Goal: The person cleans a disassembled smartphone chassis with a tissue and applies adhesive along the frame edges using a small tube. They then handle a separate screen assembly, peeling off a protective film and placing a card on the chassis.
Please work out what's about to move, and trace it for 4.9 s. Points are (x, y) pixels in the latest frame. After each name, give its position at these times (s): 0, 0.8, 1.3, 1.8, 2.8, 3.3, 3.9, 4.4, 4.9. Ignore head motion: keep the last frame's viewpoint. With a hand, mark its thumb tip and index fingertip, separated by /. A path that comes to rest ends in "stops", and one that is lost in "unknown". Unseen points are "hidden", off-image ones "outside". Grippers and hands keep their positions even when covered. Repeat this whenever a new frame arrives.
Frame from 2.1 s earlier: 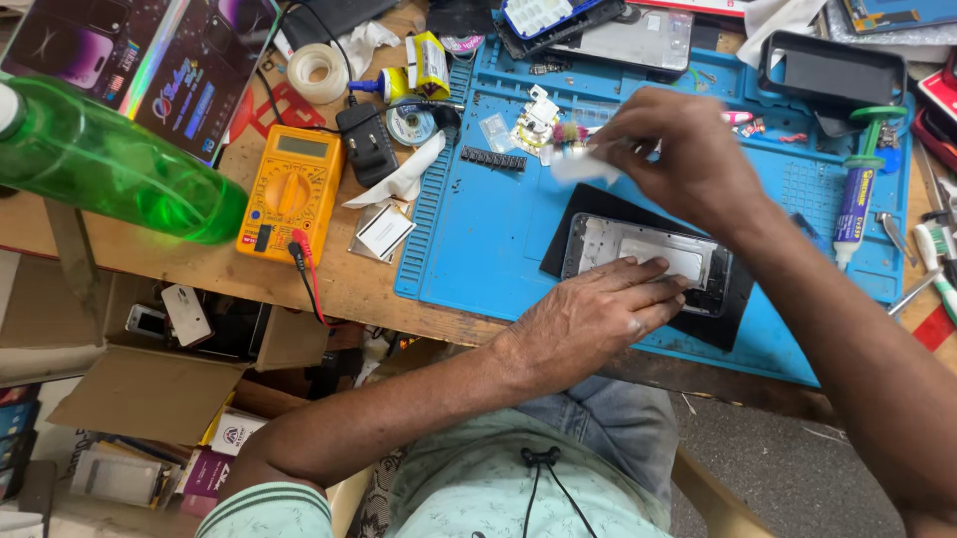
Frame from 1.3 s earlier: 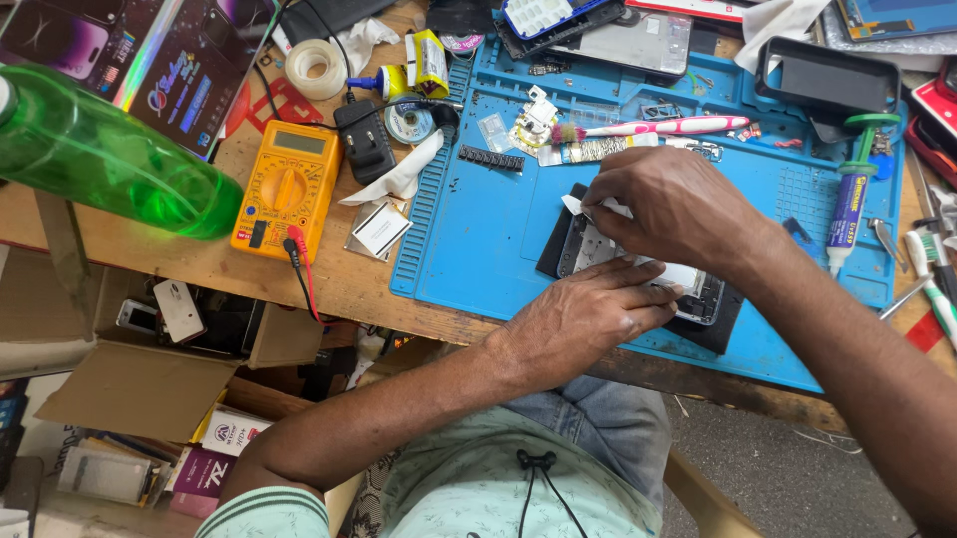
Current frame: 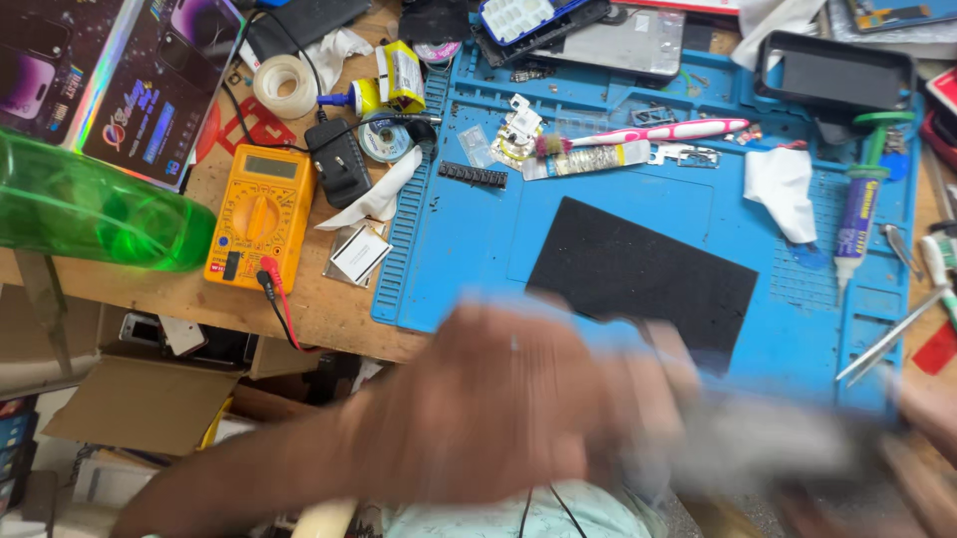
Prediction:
smartphone chassis: (763, 445) (676, 299) stops
yellow glue tube: (383, 85) (383, 85) (383, 85) (383, 85) (449, 104) (478, 112) (769, 305) (830, 410) (778, 358)
small blue tube cap: (332, 100) (332, 100) (332, 100) (332, 100) hidden hidden (711, 380) (809, 516) (761, 446)
left hand: (596, 398)/(626, 298) (512, 383)/(515, 305) unknown
right hand: (724, 403)/(783, 309) (877, 427)/outside outside outside unknown

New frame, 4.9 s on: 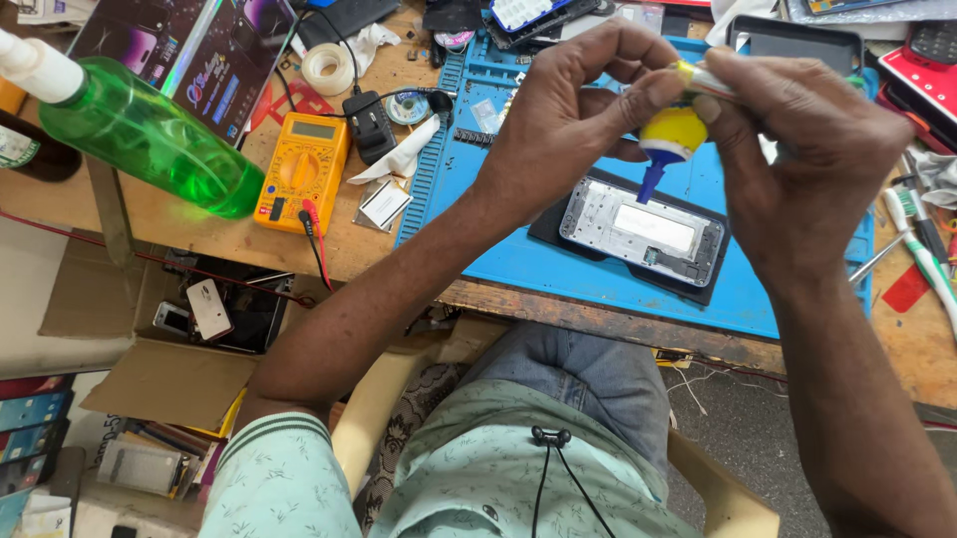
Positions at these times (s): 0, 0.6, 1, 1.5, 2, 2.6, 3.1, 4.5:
smartphone chassis: (641, 232) (641, 232) (641, 232) (641, 232) (641, 232) (641, 232) (660, 178) (663, 163)
yellow glue tube: (674, 126) (695, 55) (695, 70) (714, 60) (763, 47) (756, 132) (764, 153) (670, 30)
small blue tube cap: (649, 182) (633, 93) (639, 100) (630, 102) (566, 106) (509, 110) stops
left hand: (669, 93)/(676, 67) (643, 81)/(656, 22) (648, 69)/(617, 76) (666, 56)/(660, 30) (567, 34)/(539, 51) (575, 213)/(597, 82) (623, 49)/(694, 42) (557, 8)/(666, 15)
right hand: (708, 103)/(713, 62) (681, 78)/(703, 42) (694, 82)/(701, 43) (710, 76)/(712, 44) (763, 56)/(763, 30) (751, 148)/(764, 121) (769, 160)/(770, 138) (658, 45)/(666, 16)

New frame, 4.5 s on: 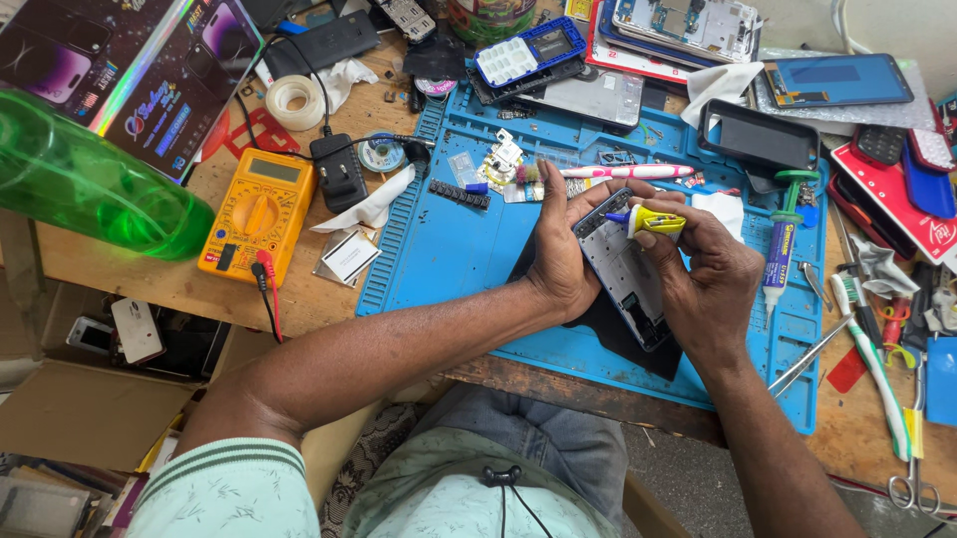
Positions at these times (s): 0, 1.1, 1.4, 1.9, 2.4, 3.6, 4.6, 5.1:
yellow glue tube: (652, 223) (660, 213) (659, 213) (662, 209) (665, 208) (669, 207) (684, 200) (691, 193)
left hand: (535, 165)/(646, 188) (551, 157)/(661, 179) (551, 161)/(659, 184) (550, 159)/(658, 178) (552, 163)/(647, 175) (555, 164)/(654, 179) (562, 163)/(667, 180) (568, 158)/(673, 177)
right hand: (638, 232)/(648, 205) (645, 221)/(653, 195) (644, 222)/(654, 194) (648, 220)/(656, 190) (648, 216)/(658, 187) (657, 214)/(669, 188) (671, 209)/(682, 184) (681, 199)/(687, 178)

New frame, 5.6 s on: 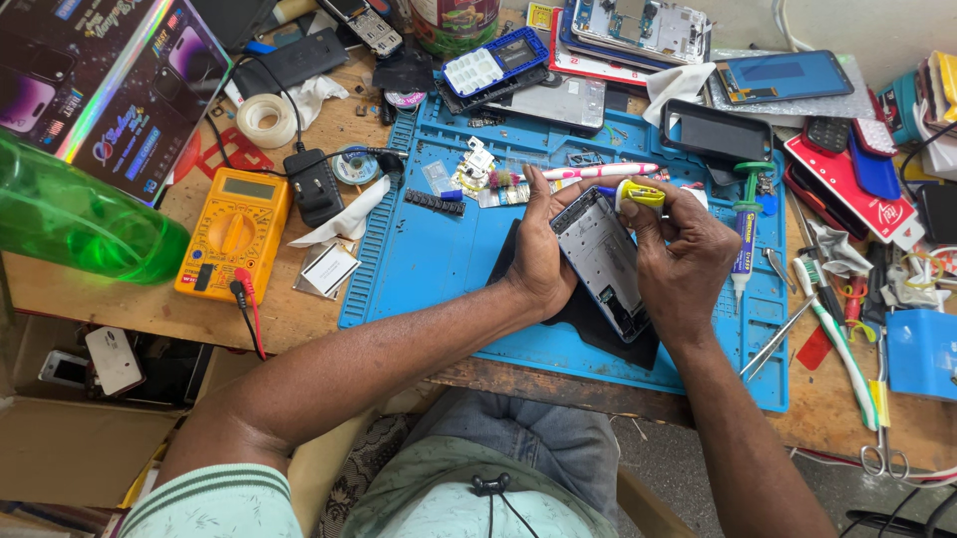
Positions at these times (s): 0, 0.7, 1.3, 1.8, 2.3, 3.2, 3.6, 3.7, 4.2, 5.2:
yellow glue tube: (637, 196) (630, 202) (617, 216) (616, 225) (620, 231) (628, 246) (635, 254) (636, 256) (641, 266) (658, 291)
left hand: (526, 167)/(617, 180) (523, 173)/(613, 188) (513, 179)/(606, 195) (510, 182)/(601, 199) (509, 182)/(598, 201) (513, 184)/(598, 205) (515, 186)/(599, 206) stops
right hand: (625, 200)/(634, 181) (619, 207)/(631, 184) (611, 220)/(622, 196) (608, 229)/(620, 209) (617, 238)/(626, 217) (624, 252)/(633, 230) (629, 260)/(636, 239) (630, 261)/(637, 242) (637, 272)/(646, 252) (652, 297)/(662, 275)

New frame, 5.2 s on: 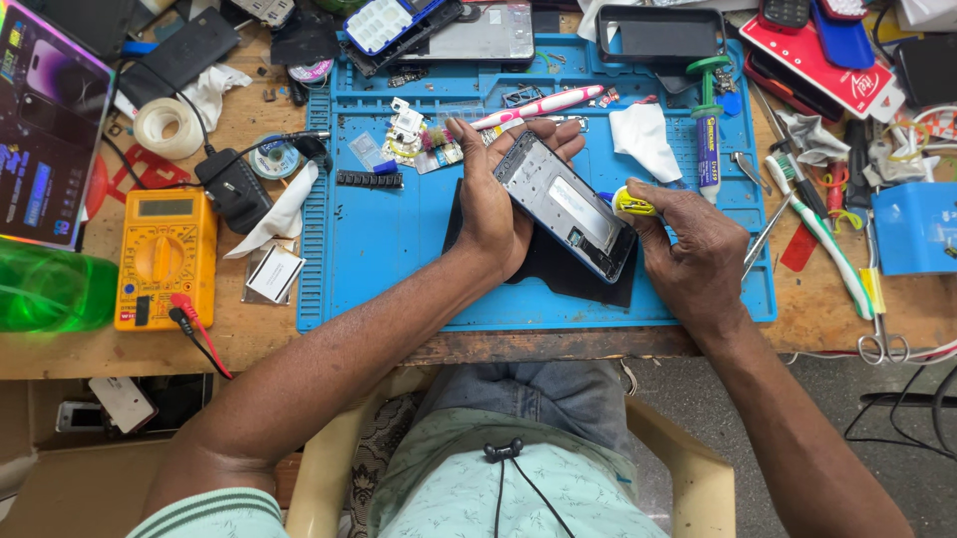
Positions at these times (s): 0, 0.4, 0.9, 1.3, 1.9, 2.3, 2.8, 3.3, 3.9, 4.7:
smartphone chassis: (565, 206) (566, 208) (565, 209) (565, 213) (567, 218) (569, 227) (589, 249) (566, 280) (556, 304) (531, 314)
yellow glue tube: (632, 203) (641, 214) (650, 225) (656, 235) (661, 246) (664, 260) (657, 282) (634, 314) (621, 345) (601, 367)
left hand: (448, 124)/(551, 129) (449, 128)/(554, 130) (450, 128)/(555, 132) (449, 132)/(552, 138) (449, 143)/(551, 149) (452, 155)/(553, 159) (497, 211)/(586, 182) (489, 260)/(576, 212) (482, 287)/(568, 239) (459, 304)/(548, 249)
right hand: (628, 211)/(633, 183) (637, 226)/(644, 196) (647, 234)/(652, 208) (653, 246)/(658, 217) (659, 256)/(663, 228) (665, 271)/(668, 244) (664, 295)/(664, 270) (641, 327)/(640, 303) (636, 355)/(626, 334) (612, 375)/(604, 356)

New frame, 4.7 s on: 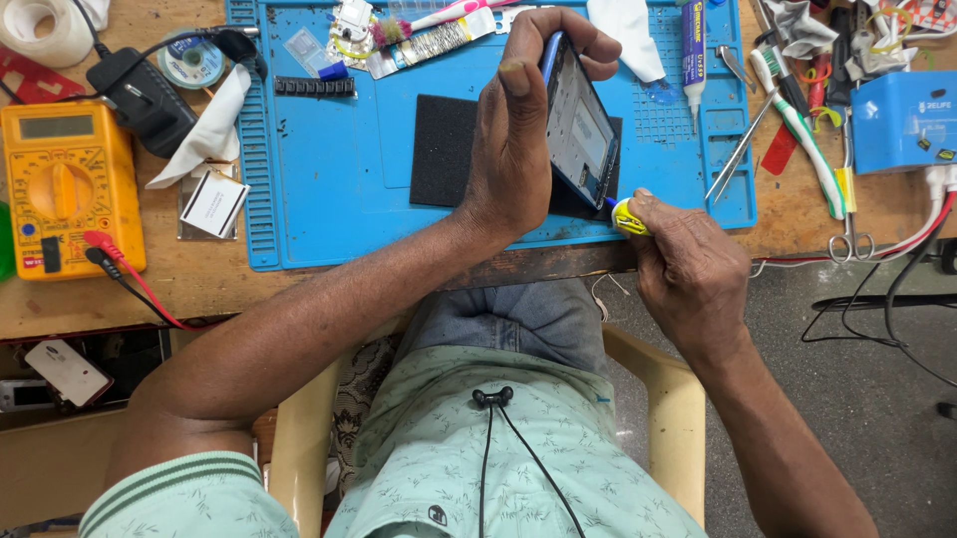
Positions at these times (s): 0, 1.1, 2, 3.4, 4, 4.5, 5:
smartphone chassis: (580, 126) (607, 132) (581, 109) (582, 109) (573, 112) (582, 120) (600, 125)
yellow glue tube: (630, 218) (659, 142) (604, 76) (555, 119) (541, 133) (555, 143) (589, 149)
left hand: (510, 94)/(588, 61) (459, 18)/(622, 18) (455, 10)/(603, 13) (444, 34)/(583, 41) (436, 40)/(570, 48) (441, 41)/(583, 65) (453, 48)/(625, 66)
right hand: (639, 228)/(636, 202) (642, 156)/(659, 120) (589, 89)/(605, 57) (554, 130)/(566, 101) (533, 142)/(549, 113) (548, 151)/(560, 122) (574, 162)/(584, 131)

